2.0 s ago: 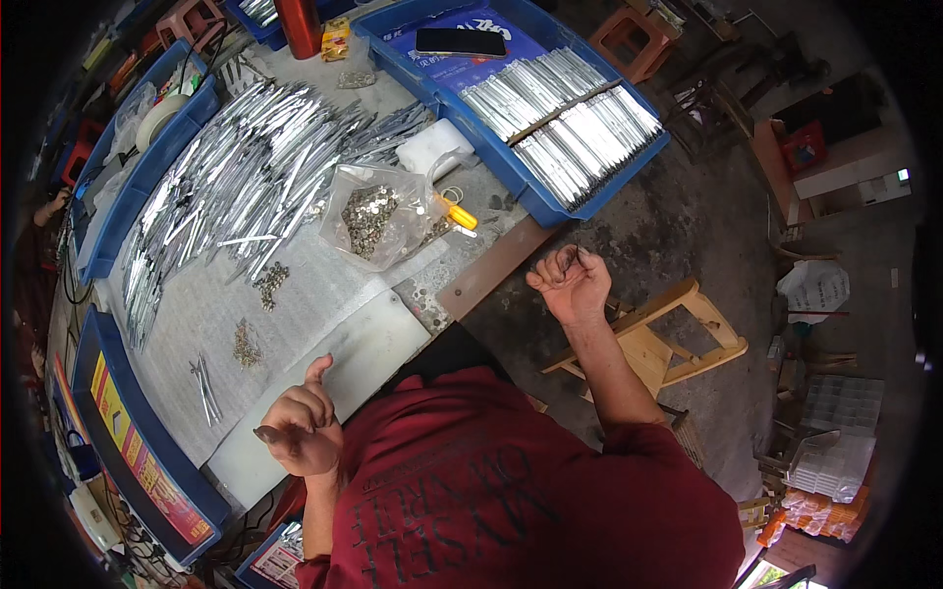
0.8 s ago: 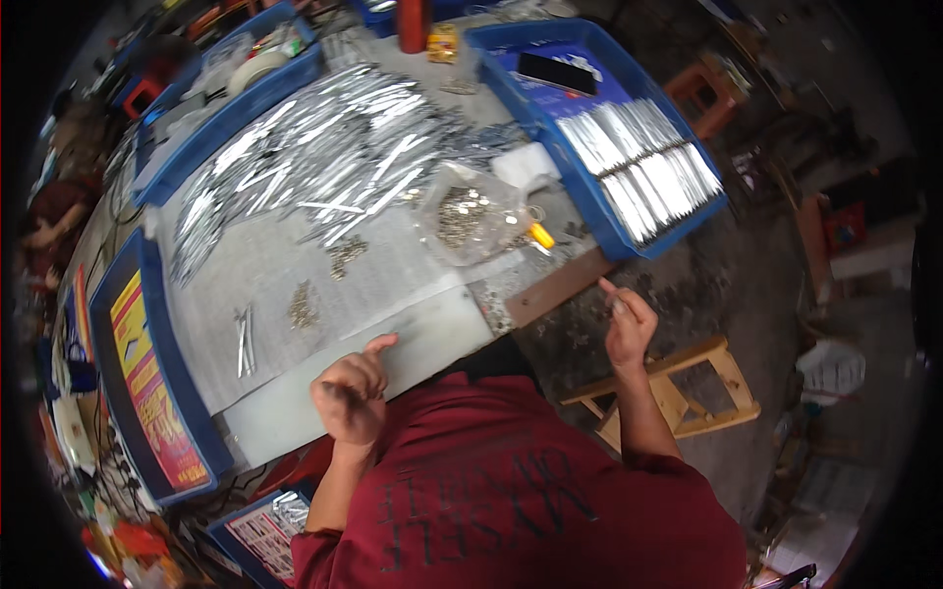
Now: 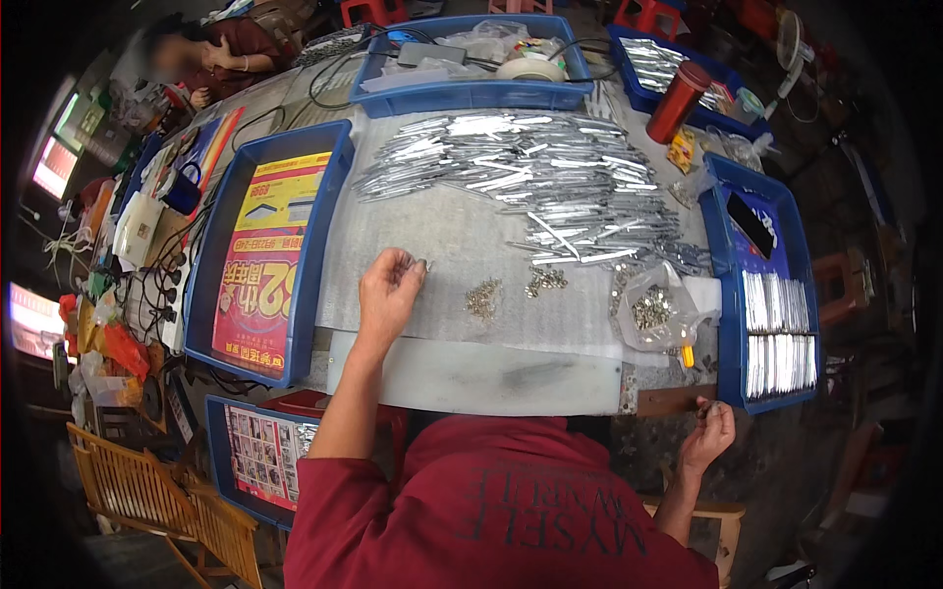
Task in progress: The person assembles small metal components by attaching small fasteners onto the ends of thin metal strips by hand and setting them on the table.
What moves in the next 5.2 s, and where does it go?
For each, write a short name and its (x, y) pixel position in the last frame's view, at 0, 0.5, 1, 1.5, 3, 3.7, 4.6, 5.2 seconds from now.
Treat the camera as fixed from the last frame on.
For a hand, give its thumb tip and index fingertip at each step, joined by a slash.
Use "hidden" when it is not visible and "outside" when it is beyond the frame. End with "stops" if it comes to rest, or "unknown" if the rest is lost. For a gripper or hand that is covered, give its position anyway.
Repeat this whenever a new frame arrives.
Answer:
thin silver metal strip: hidden hidden (405, 212) (420, 274) (455, 327) (465, 326) (494, 324) (502, 325)
left hand: (420, 263)/(413, 269) (398, 200)/(398, 194) (406, 216)/(403, 209) (416, 284)/(407, 271) (453, 336)/(456, 319) (465, 337)/(468, 320) (492, 332)/(497, 321) (497, 332)/(505, 326)
right hand: (714, 405)/(707, 405) (682, 390)/(672, 391) (663, 386)/(654, 386) (604, 371)/(605, 371) (525, 310)/(526, 305) (524, 311)/(522, 309) (514, 324)/(520, 326) (514, 325)/(517, 327)

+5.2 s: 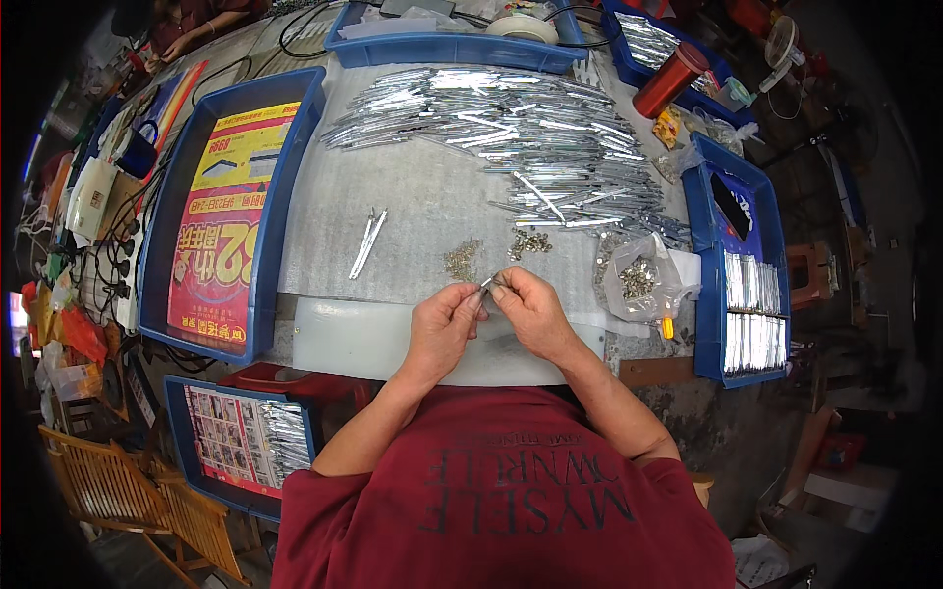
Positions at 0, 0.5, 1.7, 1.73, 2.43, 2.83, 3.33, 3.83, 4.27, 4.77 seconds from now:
right hand: (496, 289)/(497, 291) (498, 289)/(498, 291) (502, 291)/(506, 293) (502, 290)/(506, 291) (501, 288)/(503, 287) (555, 252)/(556, 246) (542, 257)/(543, 250) (547, 262)/(550, 257) stops

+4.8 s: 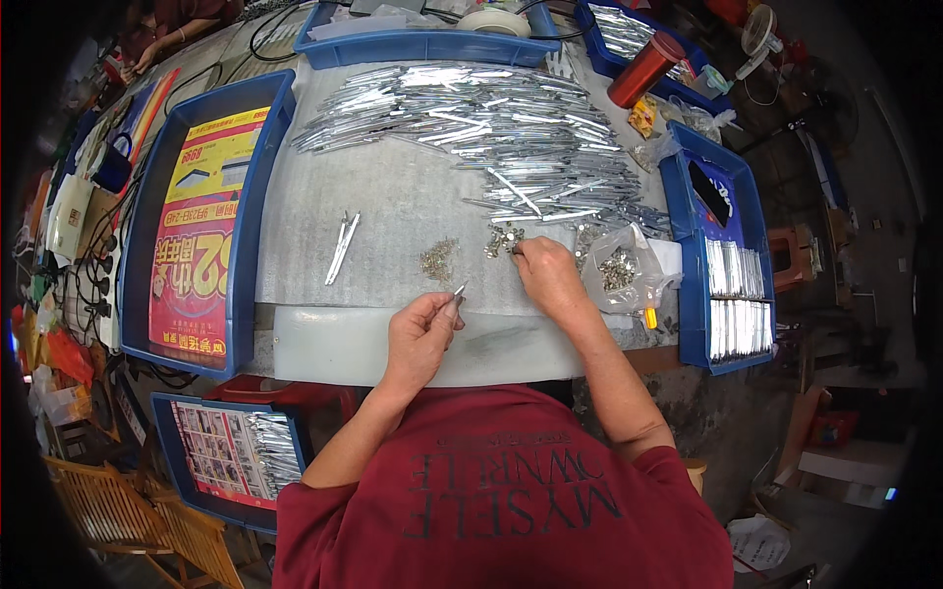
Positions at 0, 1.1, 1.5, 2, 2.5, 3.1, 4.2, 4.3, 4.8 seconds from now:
thin silver metal strip: (457, 293) (474, 285) (486, 275) (487, 283) (491, 278) (494, 279) stops
small silver metal fastener: (513, 250) (513, 269) (500, 275) (495, 276) (500, 270) (504, 270) stops
left hand: (454, 304)/(462, 301) (466, 305)/(470, 284) (477, 295)/(482, 276) (484, 295)/(491, 276) (486, 292)/(491, 273) (491, 293)/(496, 274) stops
right hand: (520, 256)/(525, 256) (515, 273)/(512, 271) (505, 278)/(498, 279) (504, 278)/(497, 282) (509, 274)/(493, 281) (509, 268)/(501, 276) (512, 274)/(512, 274) (507, 279)/(509, 278) (510, 279)/(511, 285)

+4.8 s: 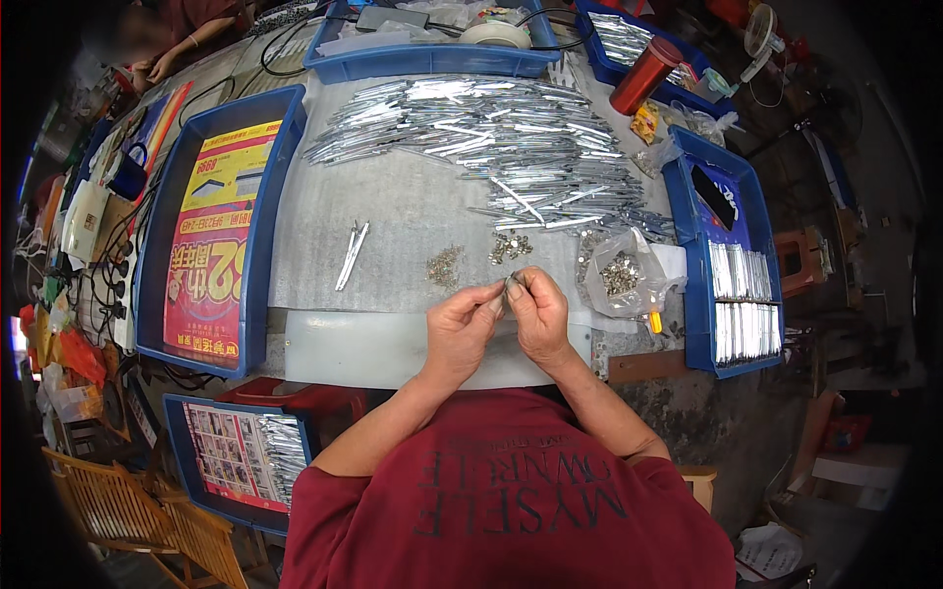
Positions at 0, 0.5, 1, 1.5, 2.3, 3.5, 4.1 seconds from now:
thin silver metal strip: (502, 287) (499, 291) (477, 332) hidden hidden (344, 256) (344, 256)
left hand: (497, 302)/(503, 284) (495, 304)/(502, 287) (456, 346)/(472, 328) (502, 358)/(520, 337) (502, 335)/(520, 314) (356, 156)/(362, 144) (370, 190)/(371, 184)
right hand: (512, 285)/(513, 291) (511, 288)/(513, 291) (540, 303)/(540, 304) (552, 310)/(552, 314) (560, 310)/(557, 316) (549, 311)/(551, 315) (547, 310)/(548, 311)

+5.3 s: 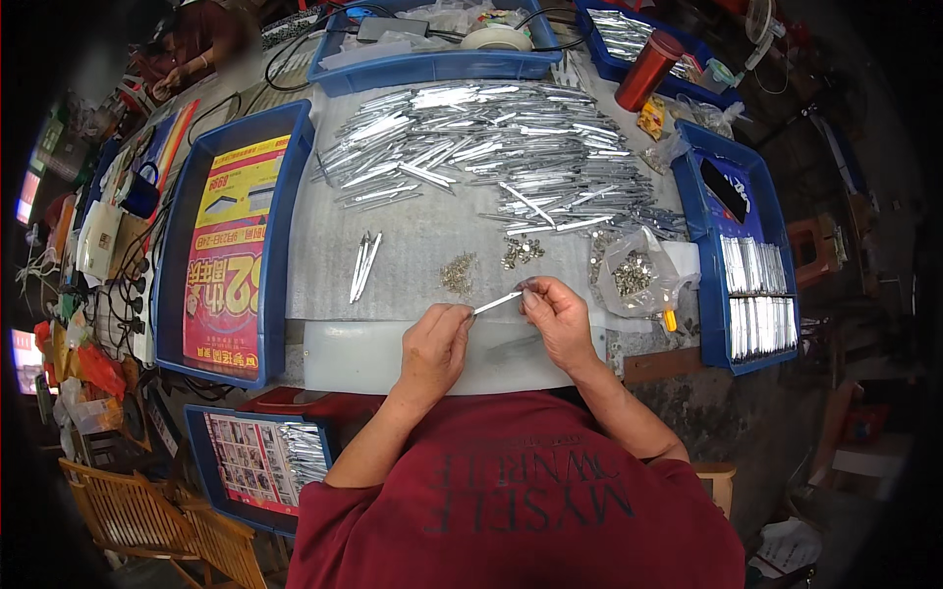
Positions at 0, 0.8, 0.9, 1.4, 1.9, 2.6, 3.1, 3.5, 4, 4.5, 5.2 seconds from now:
thin silver metal strip: (497, 302) (467, 322) (460, 323) (452, 324) (453, 321) (455, 311) (466, 305) (469, 307) (475, 307) (479, 305) (471, 308)
left hand: (467, 318)/(467, 310) (466, 333)/(470, 326) (459, 333)/(463, 327) (449, 335)/(453, 328) (451, 332)/(455, 326) (454, 320)/(458, 314) (466, 316)/(471, 308) (468, 318)/(469, 309) (473, 315)/(474, 306) (478, 313)/(483, 309) (471, 320)/(476, 316)
right hand: (527, 294)/(519, 292) (506, 293)/(504, 284) (500, 288)/(499, 279) (485, 279)/(491, 279) (489, 274)/(493, 274) (493, 280)/(496, 276) (481, 307)/(484, 303) (482, 308)/(485, 303) (486, 302)/(488, 298) (495, 298)/(490, 299) (527, 269)/(530, 263)

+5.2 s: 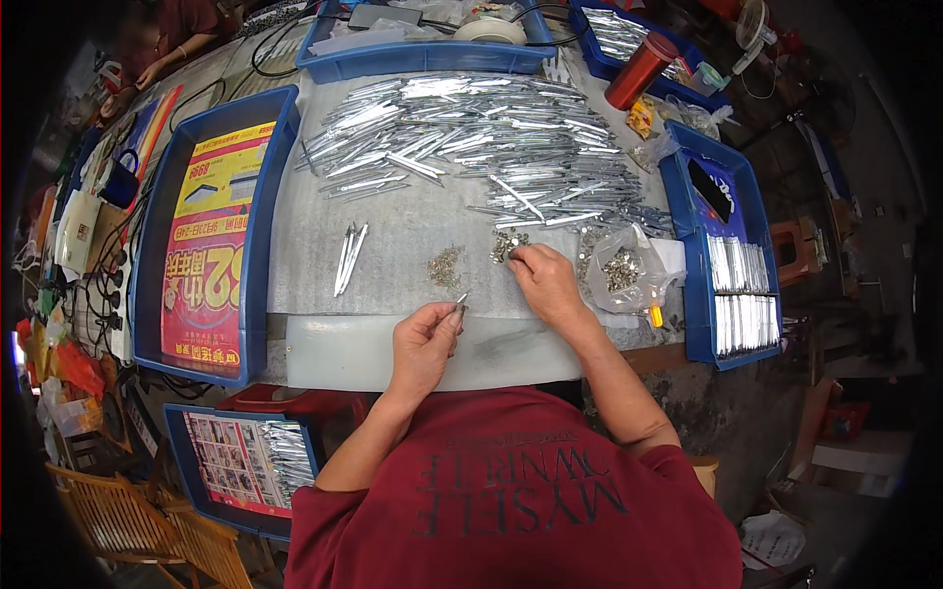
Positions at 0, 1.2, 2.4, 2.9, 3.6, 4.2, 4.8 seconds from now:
thin silver metal strip: (460, 302) (455, 301) (476, 293) (475, 295) (485, 291) stops
left hand: (459, 313)/(464, 310) (455, 311)/(460, 307) (466, 309)/(470, 292) (470, 303)/(473, 287) (479, 303)/(484, 287) (480, 304)/(484, 286) (483, 309)/(488, 290)
right hand: (516, 263)/(518, 257) (515, 264)/(515, 264) (490, 291)/(486, 293) (488, 287)/(482, 292) (494, 285)/(486, 298) (497, 283)/(489, 299) (499, 278)/(501, 279)

